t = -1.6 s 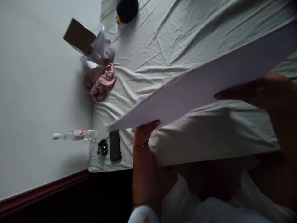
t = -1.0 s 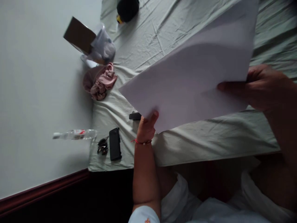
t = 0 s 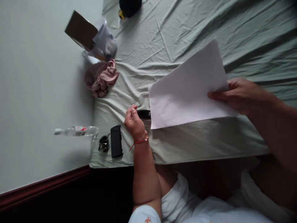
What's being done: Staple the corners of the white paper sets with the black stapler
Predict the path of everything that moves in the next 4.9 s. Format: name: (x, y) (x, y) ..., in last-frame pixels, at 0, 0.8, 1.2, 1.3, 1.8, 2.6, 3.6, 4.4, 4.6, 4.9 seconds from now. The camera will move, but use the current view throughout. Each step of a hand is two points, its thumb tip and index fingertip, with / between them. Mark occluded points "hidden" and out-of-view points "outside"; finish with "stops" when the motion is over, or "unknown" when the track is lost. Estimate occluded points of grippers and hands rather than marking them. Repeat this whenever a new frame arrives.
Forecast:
stack of white paper: (193, 92) (191, 89) (191, 88) (190, 88) (203, 67) (197, 77) (214, 54) (210, 58) (209, 61) (202, 73)
black stapler: (142, 114) (145, 114) (145, 113) (145, 113) (136, 112) stops
left hand: (132, 108)/(137, 106) (141, 108)/(145, 107) (144, 109)/(148, 108) (144, 110)/(148, 108) (138, 108)/(140, 104) (148, 102)/(151, 108) (161, 105)/(156, 110) (157, 104)/(154, 107) (159, 106)/(154, 106) (140, 104)/(148, 105)
right hand: (208, 96)/(208, 95) (205, 96)/(207, 96) (205, 95)/(206, 96) (205, 95)/(206, 97) (222, 79)/(222, 81) (228, 71)/(224, 67) (247, 56)/(243, 56) (241, 60)/(239, 61) (240, 63)/(233, 60) (232, 72)/(230, 66)

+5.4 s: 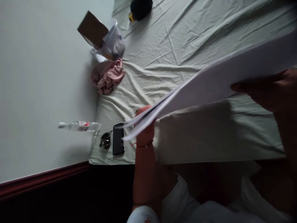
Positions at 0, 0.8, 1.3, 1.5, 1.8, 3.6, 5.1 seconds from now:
stack of white paper: (209, 85) (208, 94) (207, 92) (207, 99) (209, 83) (207, 74) (210, 82)
right hand: (231, 85)/(230, 76) (230, 93)/(232, 86) (228, 91)/(232, 83) (228, 90)/(231, 85) (223, 94)/(225, 90) (236, 77)/(238, 77) (235, 87)/(244, 91)

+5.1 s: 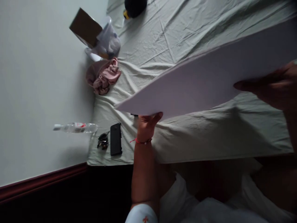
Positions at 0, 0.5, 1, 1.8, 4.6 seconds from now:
stack of white paper: (207, 79) (209, 70) (204, 82) (196, 86) (213, 74)
left hand: (163, 113)/(160, 110) (166, 115)/(164, 115) (157, 111)/(154, 115) (134, 111)/(135, 110) (164, 98)/(161, 106)

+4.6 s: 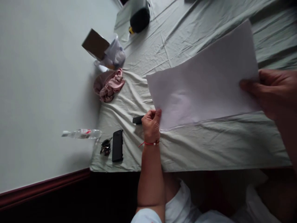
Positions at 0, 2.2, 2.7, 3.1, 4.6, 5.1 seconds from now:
stack of white paper: (207, 85) (206, 76) (203, 87) (198, 85) (206, 113) (203, 114)
left hand: (162, 108)/(159, 114) (153, 108)/(157, 113) (154, 110)/(155, 110) (151, 119)/(143, 119) (159, 124)/(162, 119) (160, 125)/(164, 119)
right hand: (239, 80)/(238, 78) (233, 72)/(237, 86) (235, 85)/(233, 78) unknown

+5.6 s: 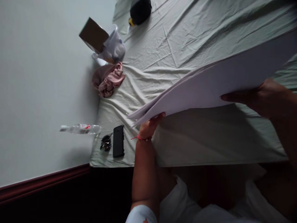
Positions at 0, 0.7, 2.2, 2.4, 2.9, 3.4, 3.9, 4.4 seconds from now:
stack of white paper: (209, 85) (195, 82) (204, 75) (203, 73) (200, 82) (197, 87) (192, 90) (194, 89)
right hand: (221, 98)/(223, 85) (224, 94)/(221, 91) (232, 82)/(233, 76) (233, 80)/(237, 74) (225, 90)/(228, 88) (220, 92)/(219, 92) (212, 96)/(213, 94) (212, 97)/(214, 95)

